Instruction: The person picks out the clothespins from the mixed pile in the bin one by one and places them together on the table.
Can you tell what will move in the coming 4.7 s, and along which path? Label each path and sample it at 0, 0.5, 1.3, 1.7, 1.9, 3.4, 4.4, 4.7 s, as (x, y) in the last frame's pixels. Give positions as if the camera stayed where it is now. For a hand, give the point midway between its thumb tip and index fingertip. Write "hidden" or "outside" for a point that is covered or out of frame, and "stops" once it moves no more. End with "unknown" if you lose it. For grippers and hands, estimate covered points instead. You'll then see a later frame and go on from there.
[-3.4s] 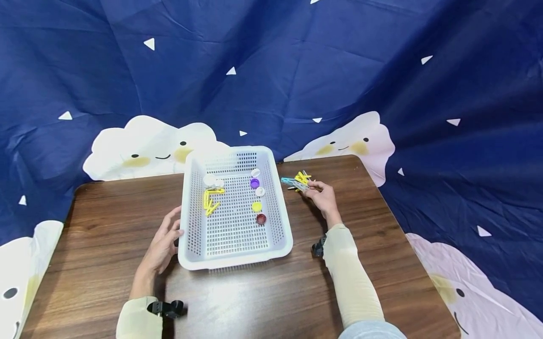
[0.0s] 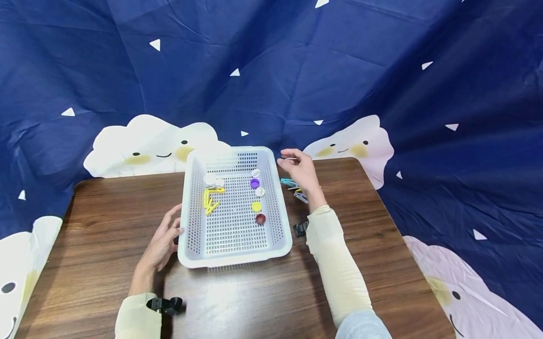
yellow clothespin: (211, 207) (211, 207) (211, 207) (211, 207) (211, 207) (211, 205) (225, 186) (231, 183)
right hand: (286, 157) (273, 158) (250, 170) (238, 176) (230, 182) (221, 205) (235, 186) (242, 181)

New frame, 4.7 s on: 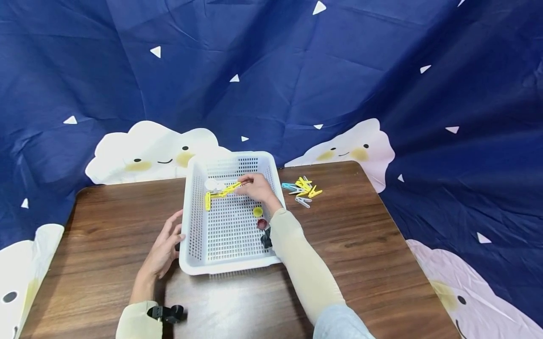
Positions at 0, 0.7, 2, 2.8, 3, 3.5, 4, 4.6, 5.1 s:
yellow clothespin: (232, 187) (248, 174) (289, 161) (298, 178) (302, 180) (305, 189) (306, 196) stops
right hand: (243, 186) (260, 174) (299, 163) (309, 178) (313, 181) (315, 190) (317, 197) (319, 196) (320, 189)

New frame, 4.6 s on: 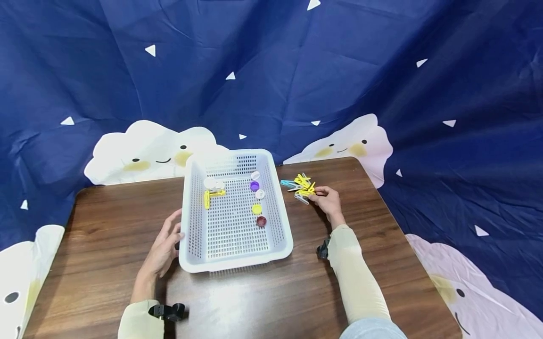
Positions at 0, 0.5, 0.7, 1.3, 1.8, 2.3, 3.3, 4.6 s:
right hand: (318, 193) (319, 185) (317, 180) (307, 170) (300, 162) (286, 155) (256, 165) (229, 185)

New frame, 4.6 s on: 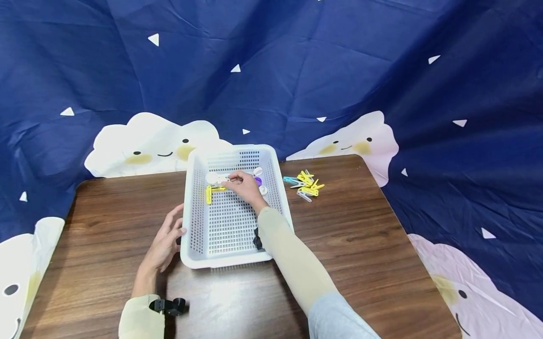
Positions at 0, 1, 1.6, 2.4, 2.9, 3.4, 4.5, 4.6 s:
yellow clothespin: (218, 189) (215, 186) (217, 187) (223, 180) (230, 175) (235, 166) (256, 153) (258, 152)
right hand: (232, 181) (224, 183) (228, 189) (234, 181) (240, 175) (247, 167) (268, 155) (270, 154)

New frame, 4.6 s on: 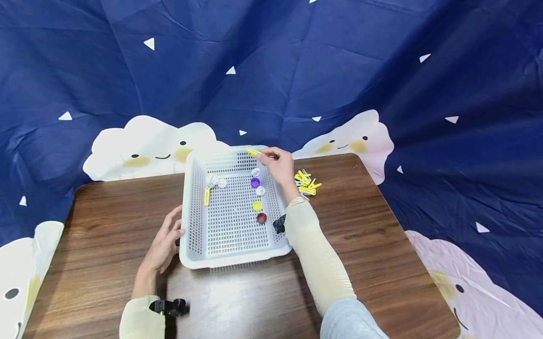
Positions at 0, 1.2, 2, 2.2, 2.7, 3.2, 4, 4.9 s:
yellow clothespin: (255, 153) (281, 153) (298, 166) (300, 169) (301, 176) (303, 180) (307, 183) (307, 184)
right hand: (266, 154) (293, 154) (309, 167) (311, 170) (314, 178) (315, 180) (320, 183) (320, 178)

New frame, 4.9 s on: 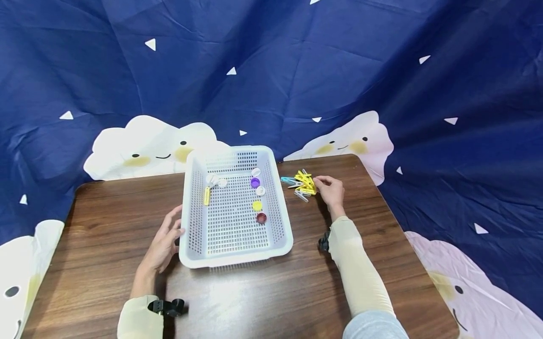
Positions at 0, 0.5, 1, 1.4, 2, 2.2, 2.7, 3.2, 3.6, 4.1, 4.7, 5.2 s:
right hand: (320, 178) (313, 162) (296, 151) (284, 148) (268, 153) (264, 158) (253, 165) (245, 171) (236, 178) (225, 188) (217, 197) (212, 197)

